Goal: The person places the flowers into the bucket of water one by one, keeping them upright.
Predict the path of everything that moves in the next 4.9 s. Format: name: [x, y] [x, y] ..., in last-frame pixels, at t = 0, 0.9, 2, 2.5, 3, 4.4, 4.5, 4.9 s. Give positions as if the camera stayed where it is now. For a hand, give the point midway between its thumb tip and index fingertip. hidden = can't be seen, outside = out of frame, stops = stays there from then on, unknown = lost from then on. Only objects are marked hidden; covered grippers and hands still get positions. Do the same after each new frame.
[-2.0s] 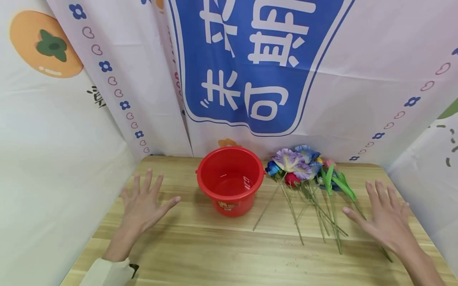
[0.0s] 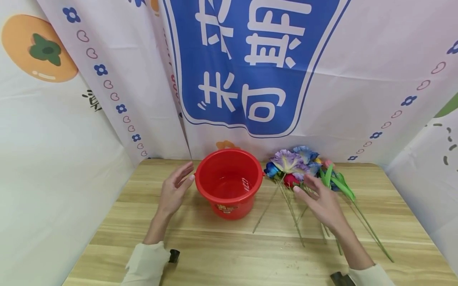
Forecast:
purple iris flower: [288, 164] [288, 164] [287, 158] [293, 150] [296, 143] [286, 108] [284, 105] [275, 98]
right hand: [294, 179] [277, 183] [275, 183] [279, 177] [280, 173] [271, 144] [269, 142] [263, 136]

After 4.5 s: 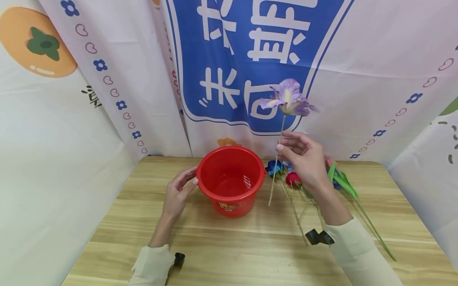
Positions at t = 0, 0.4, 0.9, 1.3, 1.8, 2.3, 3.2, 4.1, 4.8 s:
purple iris flower: [288, 102] [279, 95] [269, 88] [255, 90] [237, 107] [230, 117] [218, 129] [216, 138] [216, 138]
right hand: [272, 140] [266, 134] [254, 126] [243, 129] [233, 141] [229, 148] [219, 158] [240, 151] [288, 166]

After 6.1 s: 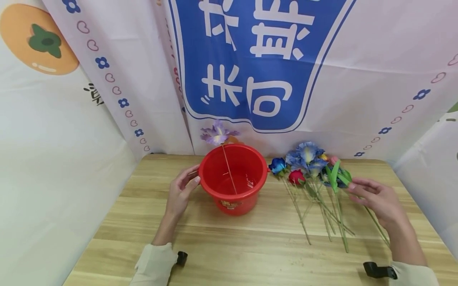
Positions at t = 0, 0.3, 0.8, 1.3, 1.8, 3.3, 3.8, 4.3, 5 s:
yellow-red tulip: [335, 187] [335, 187] [335, 189] [336, 187] [340, 183] [336, 172] [326, 161] [312, 156] [300, 154]
right hand: [343, 184] [332, 190] [328, 195] [328, 195] [333, 191] [328, 180] [317, 169] [303, 165] [292, 163]

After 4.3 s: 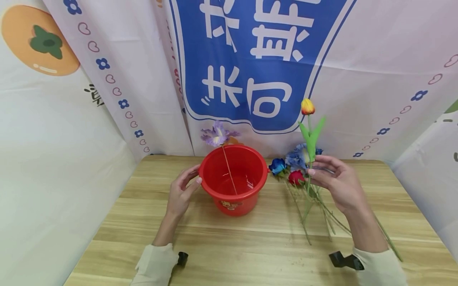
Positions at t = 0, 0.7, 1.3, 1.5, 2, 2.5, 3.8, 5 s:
yellow-red tulip: [312, 156] [301, 155] [284, 142] [278, 135] [266, 122] [255, 125] [232, 150] [233, 159]
right hand: [303, 165] [292, 163] [276, 151] [269, 143] [259, 129] [248, 131] [227, 156] [261, 152]

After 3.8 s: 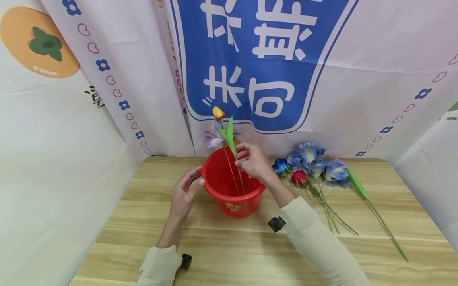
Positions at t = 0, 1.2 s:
right hand: [229, 157] [264, 153]

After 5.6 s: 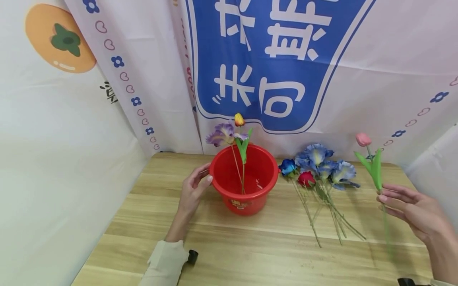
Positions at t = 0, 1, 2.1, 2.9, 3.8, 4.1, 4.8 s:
pink tulip: [378, 186] [348, 156] [302, 139] [289, 117] [270, 134] [263, 141] [256, 156]
right hand: [372, 192] [340, 164] [293, 144] [280, 123] [263, 140] [256, 146] [254, 151]

